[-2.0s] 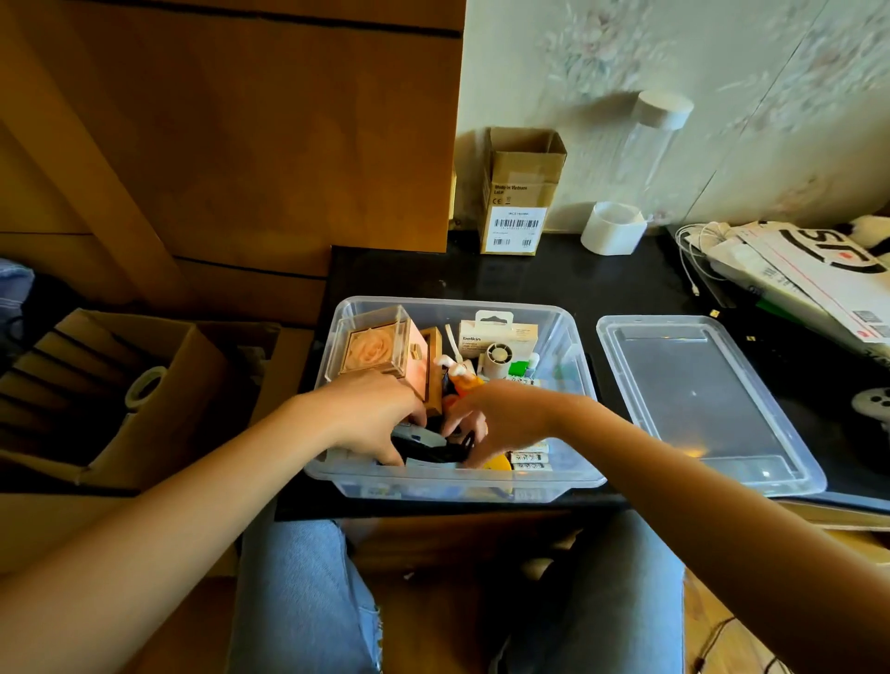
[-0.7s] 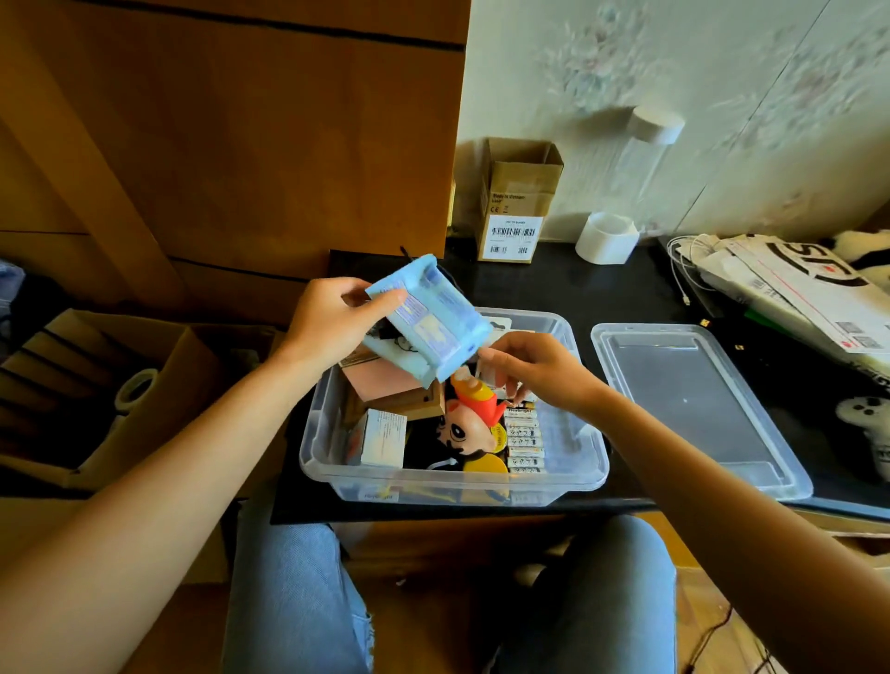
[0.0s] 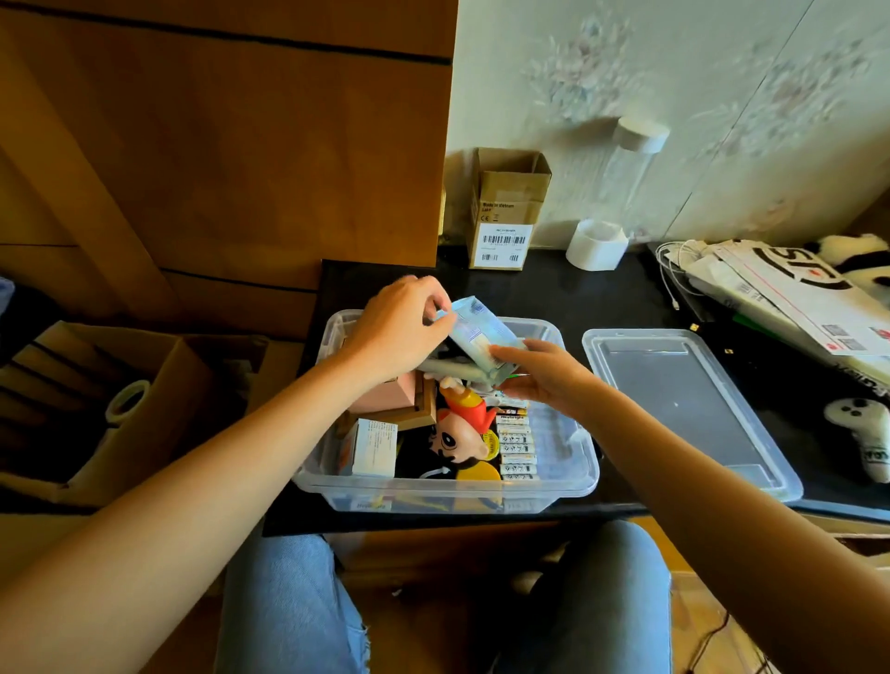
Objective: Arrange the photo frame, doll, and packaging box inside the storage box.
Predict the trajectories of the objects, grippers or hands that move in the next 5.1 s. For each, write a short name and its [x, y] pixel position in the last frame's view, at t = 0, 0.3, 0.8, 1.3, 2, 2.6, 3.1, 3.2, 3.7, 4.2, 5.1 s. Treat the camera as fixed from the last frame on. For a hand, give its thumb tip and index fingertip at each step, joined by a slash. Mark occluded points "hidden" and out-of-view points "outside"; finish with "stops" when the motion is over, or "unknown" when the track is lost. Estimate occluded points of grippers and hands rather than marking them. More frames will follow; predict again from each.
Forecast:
coiled black cable: [433, 339] [442, 352] [450, 346] stops
blue box with orange product picture: [370, 449] [370, 449] [382, 434] [375, 317] [401, 325] [405, 321] [409, 324] [409, 325] [409, 326] [410, 325] [392, 319]
left hand: [454, 313]/[451, 307] [401, 430]/[400, 422] [394, 460]/[375, 413] [354, 314]/[340, 293] [393, 359]/[379, 295] [402, 358]/[382, 300] [404, 356]/[386, 300] [404, 357]/[386, 300] [403, 358]/[385, 300] [402, 359]/[384, 300] [389, 354]/[366, 305]
right hand: [488, 348]/[492, 350] [470, 348]/[508, 338] [455, 397]/[459, 413] [374, 467]/[362, 469] [360, 475]/[352, 488] [447, 421]/[437, 423] [525, 413]/[512, 406] [518, 410]/[497, 393] [519, 403]/[506, 383] [516, 397]/[514, 378] [389, 455]/[373, 463]

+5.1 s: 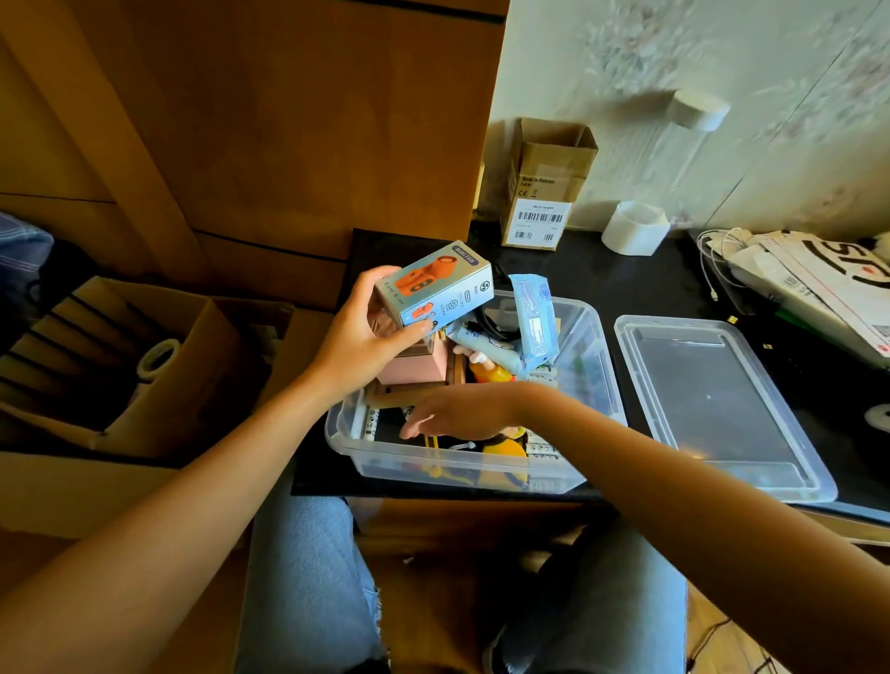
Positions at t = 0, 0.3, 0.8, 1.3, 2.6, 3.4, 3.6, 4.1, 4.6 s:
blue box with orange product picture: [434, 288] [435, 288] [436, 290] [437, 294] [434, 290] [458, 416] [464, 415] [482, 414] [477, 426]
left hand: [427, 324]/[406, 272] [425, 324]/[406, 273] [423, 327]/[406, 278] [426, 330]/[408, 281] [426, 329]/[406, 279] [444, 439]/[452, 381] [454, 435]/[462, 382] [468, 438]/[493, 380] [504, 397]/[511, 378]
right hand: [421, 424]/[403, 432] [399, 436]/[372, 426] unknown

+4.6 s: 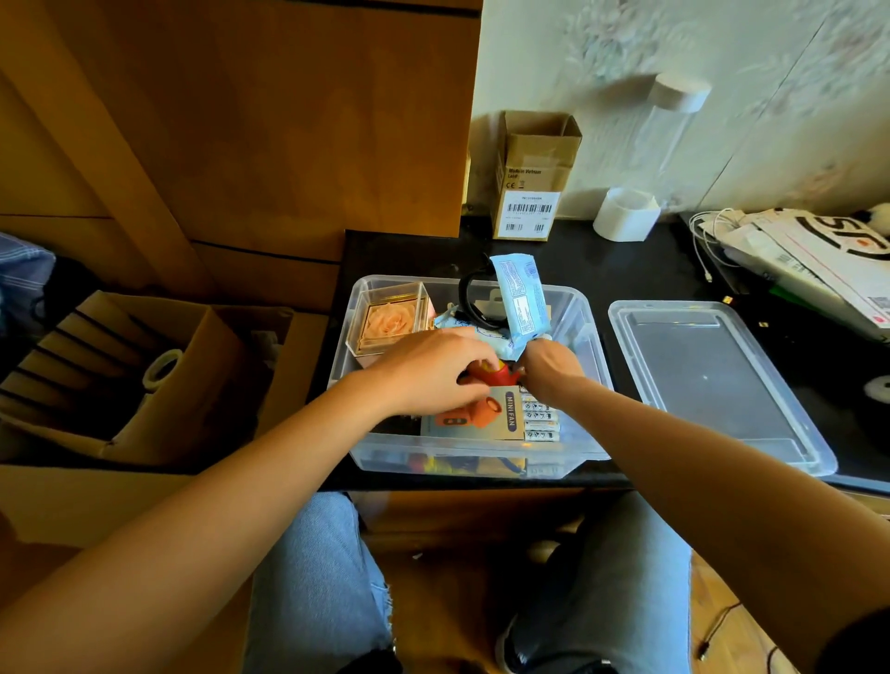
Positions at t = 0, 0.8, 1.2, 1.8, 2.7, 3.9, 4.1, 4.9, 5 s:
blue box with orange product picture: [474, 414] [474, 414] [474, 414] [474, 414] [496, 403] [526, 432] stops
pink rose box with clear lid: [392, 324] [399, 332] [395, 334] [397, 330] [403, 322] [383, 313] [389, 307] [404, 309] [405, 309]
left hand: [494, 384]/[501, 365] [403, 370]/[412, 301] [395, 366]/[404, 302] [408, 373]/[408, 282] [415, 345]/[387, 266] [398, 337]/[357, 262] [398, 325]/[369, 261] [399, 306]/[383, 264] [400, 306]/[384, 264]
right hand: [514, 366]/[515, 338] [535, 370]/[530, 340] [536, 363]/[528, 334] [516, 379]/[505, 373] [502, 400]/[481, 374] [424, 415]/[413, 409] [432, 412]/[402, 394] [403, 396]/[394, 381] [386, 399]/[385, 387]

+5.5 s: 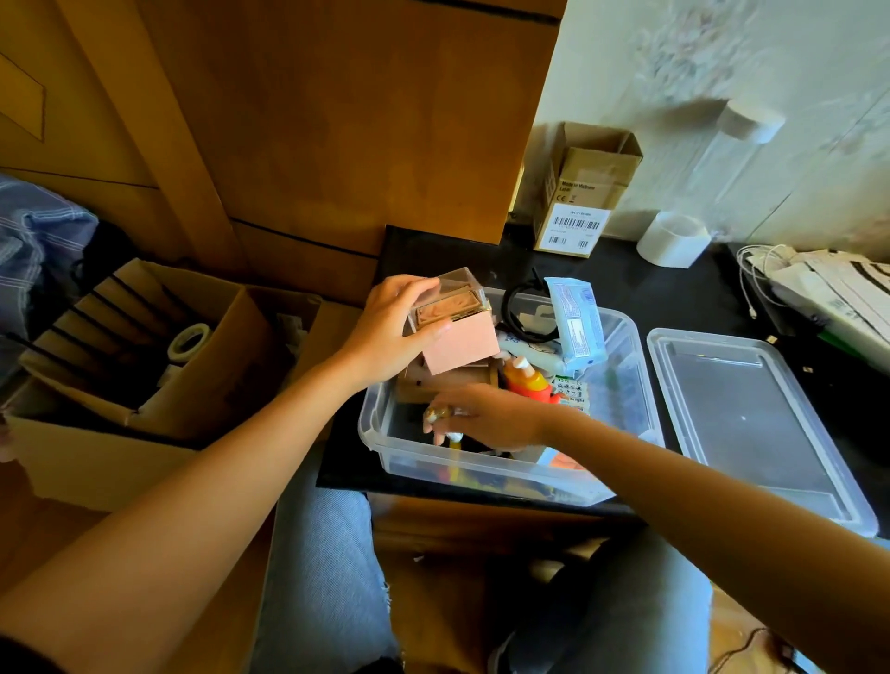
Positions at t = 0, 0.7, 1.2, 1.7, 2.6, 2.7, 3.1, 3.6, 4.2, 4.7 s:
blue box with orange product picture: [559, 460] [559, 460] [559, 460] [563, 443] [508, 420] [507, 421] [512, 422] [539, 438] [548, 443] [548, 443]
small bunch of batteries: [439, 417] [585, 395] [570, 422] hidden hidden hidden hidden hidden hidden hidden
left hand: [442, 322]/[433, 278] [462, 298]/[450, 259] [557, 422]/[573, 421] [538, 458]/[575, 408] [482, 444]/[503, 383] [482, 445]/[501, 384] [487, 440]/[503, 389] [504, 424]/[502, 406] [454, 381]/[440, 390] [414, 338]/[408, 351]
right hand: [438, 421]/[430, 424] [574, 401]/[567, 381] [572, 404]/[569, 392] [573, 396]/[565, 375] [572, 425]/[563, 393] [572, 423]/[562, 393] [578, 417]/[570, 397] [580, 416]/[572, 400] [466, 290]/[481, 265] [445, 319]/[466, 254]

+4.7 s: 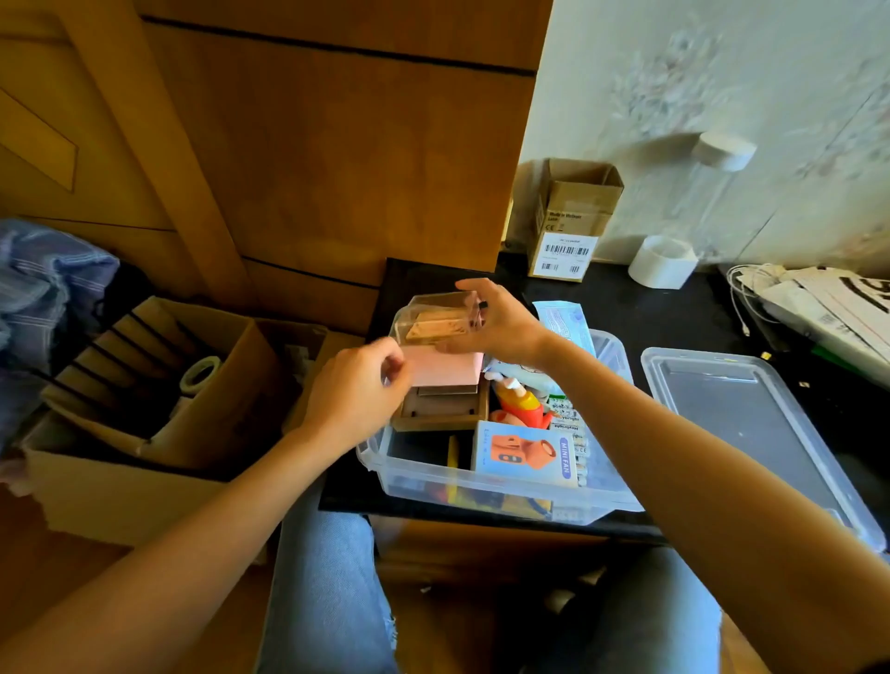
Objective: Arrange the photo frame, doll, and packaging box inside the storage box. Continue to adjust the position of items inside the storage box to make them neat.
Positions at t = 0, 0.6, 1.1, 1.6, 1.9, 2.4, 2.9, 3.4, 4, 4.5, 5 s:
coiled black cable: [523, 334] [523, 334] [523, 334] hidden hidden hidden [522, 315] [533, 338] stops
pink rose box with clear lid: [439, 342] [453, 381] [515, 395] [552, 336] [539, 344] [473, 345] [418, 323] [400, 316] [397, 311] [411, 307] [436, 316]
wooden photo frame: [441, 406] [441, 406] [439, 381] [455, 378] [433, 423] [434, 446] stops
orange and dark printed packet: hidden hidden hidden hidden hidden hidden [445, 397] [449, 379] [455, 350] [423, 373] [437, 375]
left hand: [407, 362]/[402, 374] [420, 319]/[433, 322] [447, 442]/[466, 370] [453, 377]/[446, 369] [438, 438]/[436, 420] [449, 356]/[434, 308] [431, 342]/[390, 271] [402, 321]/[367, 292] [399, 315]/[366, 288] [417, 316]/[382, 284] [449, 326]/[403, 279]
right hand: [437, 343]/[456, 282] [461, 381]/[465, 328] [526, 396]/[517, 342] [572, 329]/[559, 304] [554, 333]/[555, 300] [483, 332]/[501, 297] [463, 346]/[453, 355] [435, 402]/[433, 372] [474, 333]/[462, 308] [456, 379]/[457, 356] [498, 377]/[500, 374]

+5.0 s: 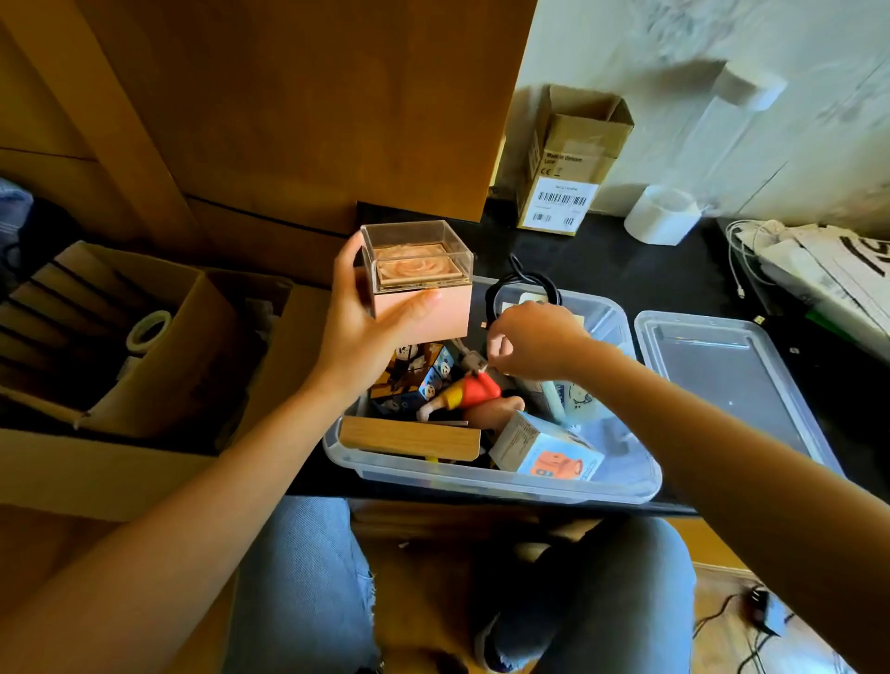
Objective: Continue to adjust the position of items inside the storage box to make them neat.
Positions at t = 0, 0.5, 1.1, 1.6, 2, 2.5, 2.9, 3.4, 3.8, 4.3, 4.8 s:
pink rose box with clear lid: [417, 282] [411, 276] [386, 268] [402, 274] [408, 277] [411, 278] [414, 279] [419, 283] [455, 343] stops
cartoon doll with red shirt: [476, 399] [482, 388] [422, 369] [412, 383] [412, 383] [412, 383] [412, 383] [412, 383] [412, 383] hidden hidden
single white battery: hidden hidden hidden hidden hidden hidden hidden [480, 346] [568, 361] [606, 332] [628, 338]
left hand: [433, 296]/[376, 235] [421, 291]/[366, 234] [392, 275]/[354, 241] [406, 280]/[361, 240] [417, 280]/[365, 237] [419, 286]/[367, 234] [422, 286]/[367, 232] [436, 292]/[374, 233] [465, 352]/[442, 275] [562, 378]/[565, 360] [578, 417]/[578, 391]
right hand: [487, 351]/[489, 346] [451, 362]/[476, 362] [429, 333]/[443, 345] [468, 367]/[463, 366] [456, 368]/[453, 358] [456, 377]/[451, 365] [452, 376]/[451, 368] [481, 333]/[484, 326] [559, 364]/[555, 357] [603, 323]/[604, 323] [626, 317]/[623, 314]

